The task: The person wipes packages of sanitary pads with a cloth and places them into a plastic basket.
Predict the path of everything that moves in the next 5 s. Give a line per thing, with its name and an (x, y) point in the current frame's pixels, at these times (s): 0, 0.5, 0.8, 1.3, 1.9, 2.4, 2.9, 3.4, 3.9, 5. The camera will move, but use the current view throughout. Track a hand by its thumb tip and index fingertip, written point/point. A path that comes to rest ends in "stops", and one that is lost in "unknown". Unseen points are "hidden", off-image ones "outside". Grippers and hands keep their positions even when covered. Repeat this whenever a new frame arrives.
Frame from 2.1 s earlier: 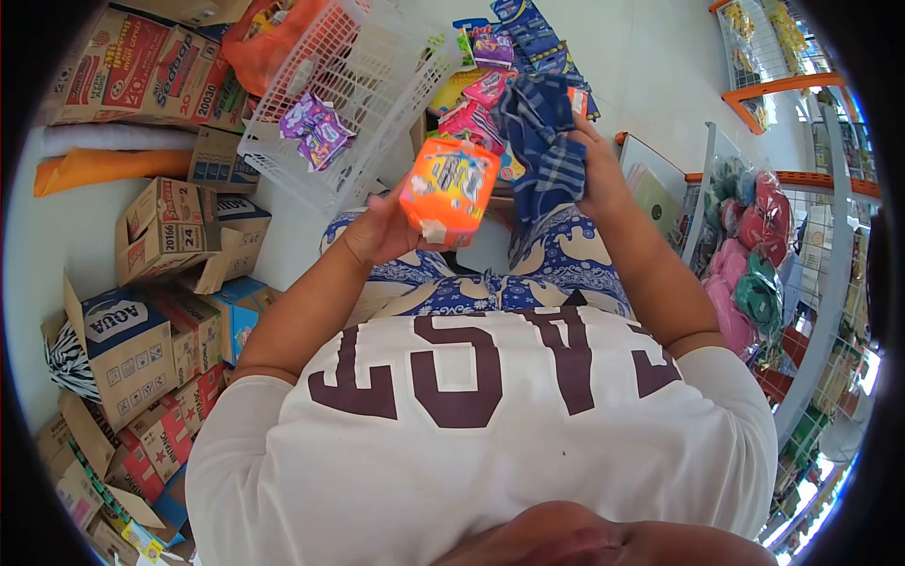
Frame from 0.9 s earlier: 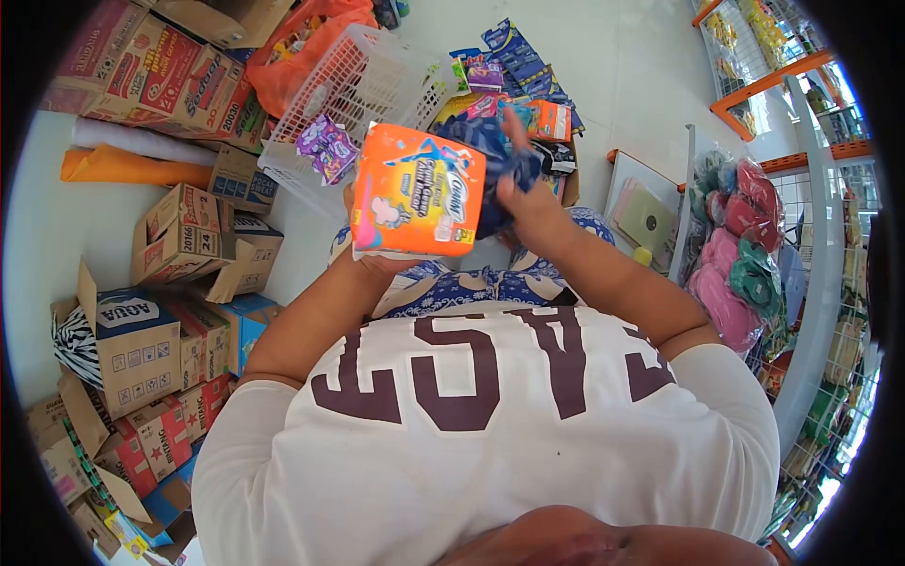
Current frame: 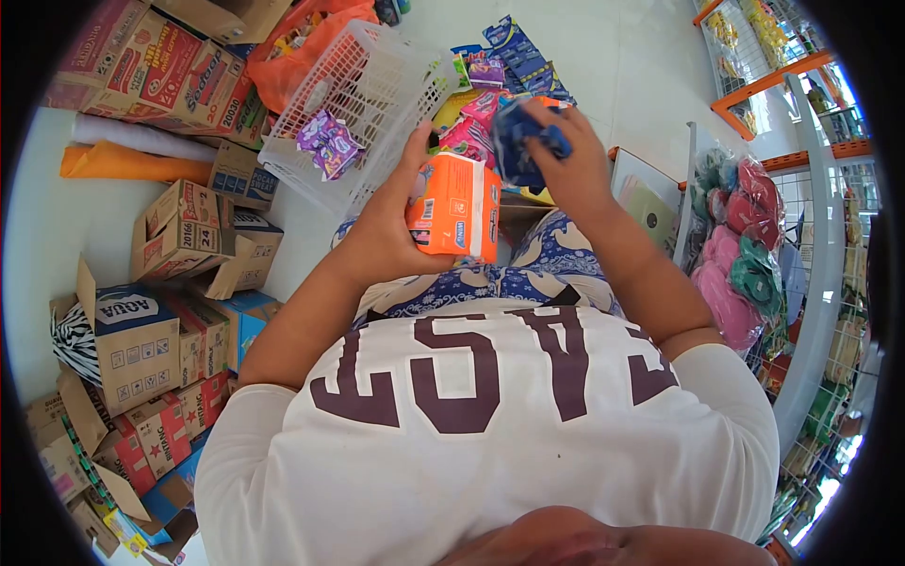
orange sanitary pad pack: (454, 207) (443, 208) (432, 199) (439, 212) (404, 175) (393, 165) (408, 160) (414, 172) (405, 196) (418, 200)
blue plaid cloth: (523, 143) (504, 158) (480, 197) (514, 162) (501, 191) (485, 186) (442, 222) (505, 186) (508, 171) (505, 190)
left hand: (456, 257)/(425, 126) (442, 249)/(418, 130) (442, 241)/(420, 131) (441, 256)/(422, 138) (366, 157)/(419, 134) (351, 158)/(402, 136) (370, 156)/(428, 140) (385, 169)/(426, 166) (358, 191)/(426, 173) (406, 243)/(408, 156)
right hand: (530, 142)/(521, 107) (506, 184)/(477, 158) (494, 224)/(458, 210) (520, 182)/(488, 152) (507, 210)/(481, 184) (488, 212)/(468, 179) (468, 231)/(430, 234) (484, 204)/(491, 147) (511, 194)/(490, 158) (500, 178)/(490, 172)

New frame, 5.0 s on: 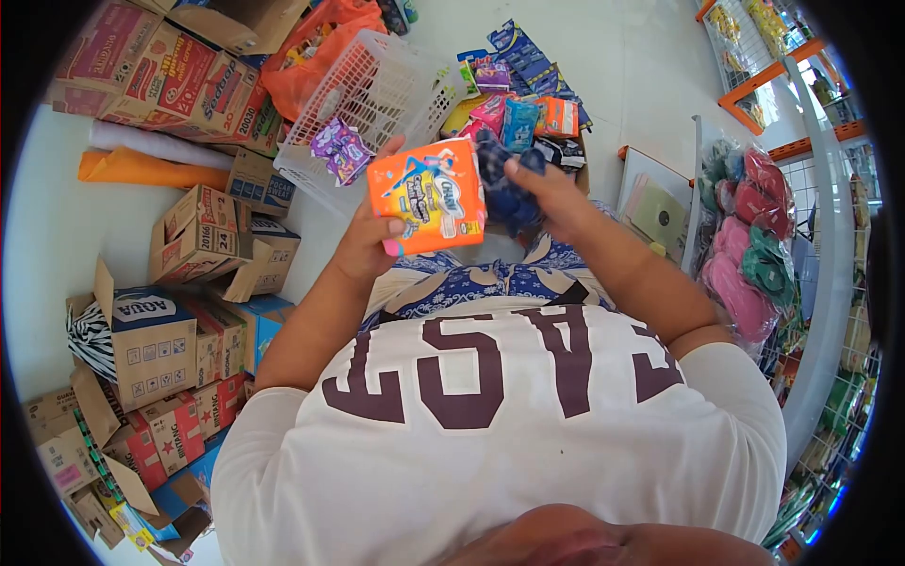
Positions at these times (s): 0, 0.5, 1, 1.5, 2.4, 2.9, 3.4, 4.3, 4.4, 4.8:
orange sanitary pad pack: (427, 197) (435, 184) (431, 189) (360, 114) (348, 106) stops
orange sanitary pad pack: (557, 117) (557, 117) (557, 117) (557, 117) (555, 111) (452, 128) (427, 166) (431, 175) (432, 177) (410, 159)
blue plaid cloth: (508, 181) (498, 177) (484, 166) (531, 195) (553, 149) (503, 170) (456, 152) (479, 139) (480, 146) (471, 169)
left hand: (411, 227)/(413, 150) (436, 186)/(437, 168) (418, 189)/(439, 176) (327, 116)/(356, 126) (394, 207)/(391, 199) (407, 158)/(435, 173) (426, 159)/(407, 143) (433, 220)/(412, 150) (430, 225)/(417, 152) (375, 160)/(420, 148)
right hand: (502, 169)/(493, 165) (482, 191)/(491, 152) (486, 191)/(469, 159) (528, 196)/(531, 190) (566, 146)/(568, 129) (515, 177)/(492, 144) (464, 160)/(448, 120) (502, 168)/(467, 140) (499, 174)/(462, 152) (472, 187)/(462, 152)

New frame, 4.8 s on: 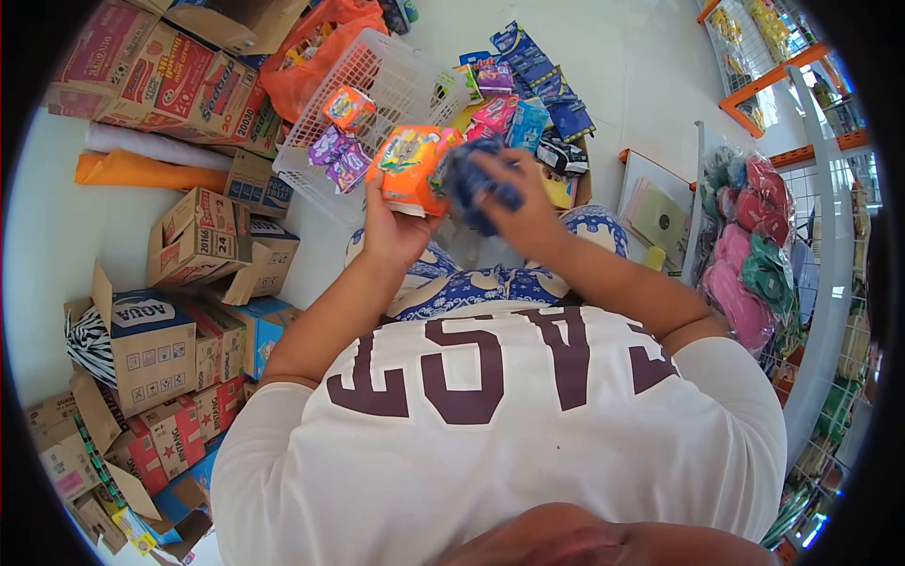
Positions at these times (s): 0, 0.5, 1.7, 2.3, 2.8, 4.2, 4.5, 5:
orange sanitary pad pack: (416, 170) (426, 158) (420, 161) (433, 178) (460, 208) (444, 199) (439, 201) (422, 177)
blue plaid cloth: (478, 181) (521, 133) (484, 158) (478, 184) (477, 171) (504, 196) (494, 215) (503, 166)
left hand: (379, 169)/(425, 156) (380, 156)/(429, 140) (441, 182)/(381, 132) (452, 210)/(410, 151) (456, 245)/(428, 154) (446, 232)/(464, 189) (446, 231)/(464, 192) (421, 176)/(391, 146)
right hand: (479, 199)/(470, 163) (511, 132)/(514, 123) (486, 199)/(476, 164) (495, 207)/(470, 176) (502, 217)/(469, 198) (513, 200)/(494, 175) (498, 224)/(474, 196) (501, 187)/(499, 146)

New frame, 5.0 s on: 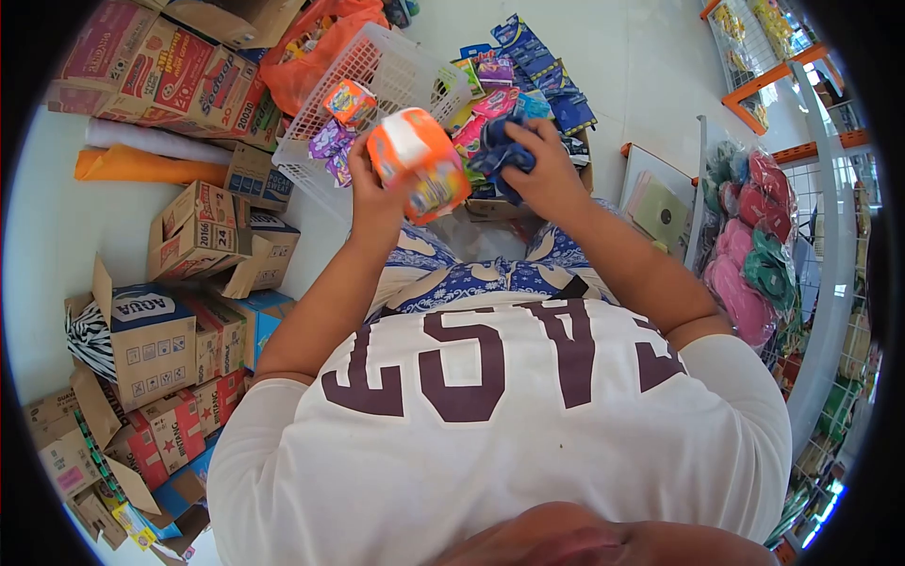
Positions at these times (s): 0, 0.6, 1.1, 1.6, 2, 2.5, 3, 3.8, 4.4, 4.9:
orange sanitary pad pack: (419, 164) (406, 166) (414, 171) (402, 159) (416, 164) (425, 173) (435, 158) (437, 169) (432, 171) (377, 122)
blue plaid cloth: (502, 156) (485, 149) (465, 213) (483, 160) (486, 211) (488, 219) (505, 159) (436, 169) (496, 132) (502, 175)
left hand: (420, 165)/(389, 136) (380, 158)/(411, 144) (393, 162)/(394, 155) (362, 157)/(409, 136) (352, 154)/(406, 130) (375, 158)/(417, 142) (409, 165)/(414, 146) (434, 180)/(434, 159) (379, 167)/(430, 165) (335, 121)/(376, 118)
right hand: (501, 177)/(498, 136) (494, 184)/(480, 150) (485, 231)/(456, 212) (494, 178)/(489, 131) (499, 205)/(468, 178) (468, 220)/(460, 194) (500, 161)/(498, 137) (452, 204)/(428, 169) (499, 134)/(506, 103) (496, 171)/(494, 166)

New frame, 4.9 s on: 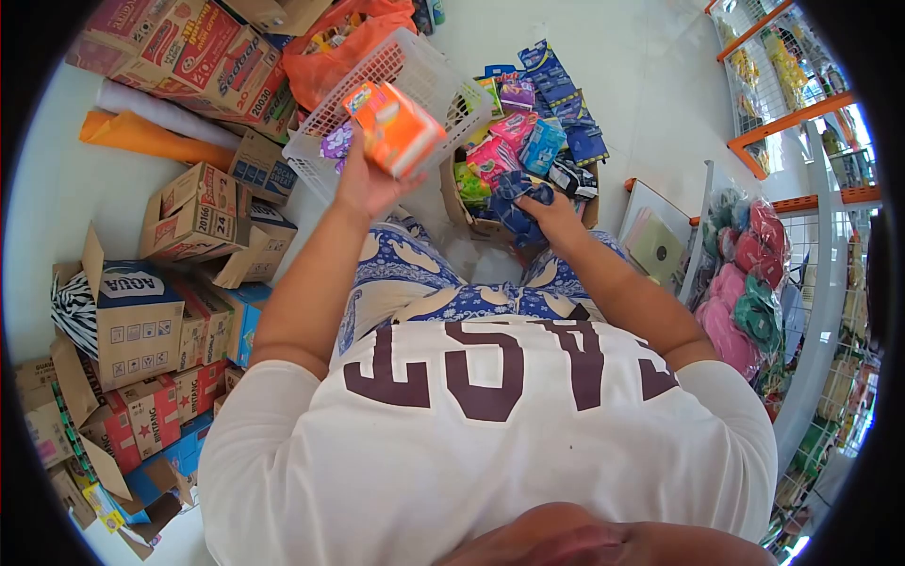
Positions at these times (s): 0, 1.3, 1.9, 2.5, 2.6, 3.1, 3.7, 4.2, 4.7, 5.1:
orange sanitary pad pack: (397, 130) (415, 147) stops
blue plaid cloth: (520, 202) (492, 213) (465, 189) (482, 187) (486, 179) (540, 224) (528, 222) (562, 204) stops
white plastic basket: (385, 125) (385, 125) (385, 125) (385, 125) (385, 125) (389, 125) (409, 132) (410, 134) (406, 134) (388, 137)
left hand: (364, 125)/(403, 128) (449, 209)/(449, 190) (427, 170)/(440, 158) (467, 179)/(479, 174) (463, 167)/(479, 161) (350, 190)/(356, 196) (385, 215)/(380, 220) (378, 222)/(376, 228) (371, 214)/(371, 218) (354, 225)/(353, 222)
right hand: (516, 198)/(513, 192) (538, 154)/(530, 146) (512, 182)/(537, 161) (497, 182)/(484, 180) (507, 170)/(486, 172) (554, 206)/(534, 212) (543, 208)/(528, 211) (566, 209)/(572, 182) (569, 221)/(571, 190) (567, 218)/(569, 190)

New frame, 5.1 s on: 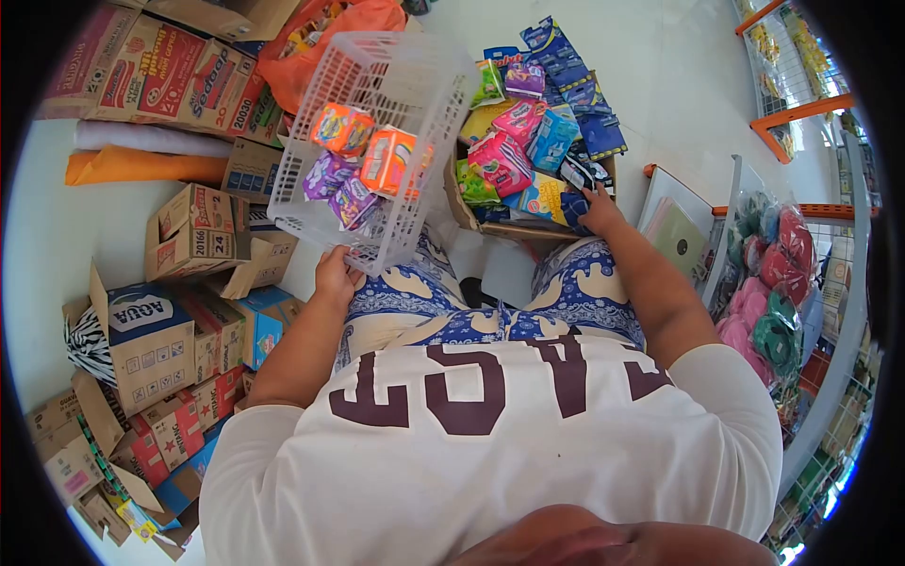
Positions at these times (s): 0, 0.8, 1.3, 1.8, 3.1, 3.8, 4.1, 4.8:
blue plaid cloth: (574, 207) (575, 209) (575, 206) (581, 200) (478, 215) (475, 211) (520, 177) (513, 201)
white plastic basket: (375, 146) (376, 151) (382, 160) stops
black sanitary pad pack: (585, 174) (585, 174) (585, 174) (586, 173) (465, 268) (440, 235) (456, 243) (454, 265)
left hand: (347, 245)/(347, 241) (354, 248)/(354, 251) (352, 253)/(351, 257) (344, 241)/(343, 248) (455, 271)/(466, 231) (449, 256)/(432, 196) (440, 268)/(443, 205) (434, 280)/(447, 218)
right hand: (581, 221)/(583, 188) (581, 221)/(586, 189) (582, 219)/(587, 187) (584, 208)/(597, 181) (473, 247)/(459, 204) (473, 248)/(456, 225) (510, 192)/(517, 165) (508, 229)/(524, 191)

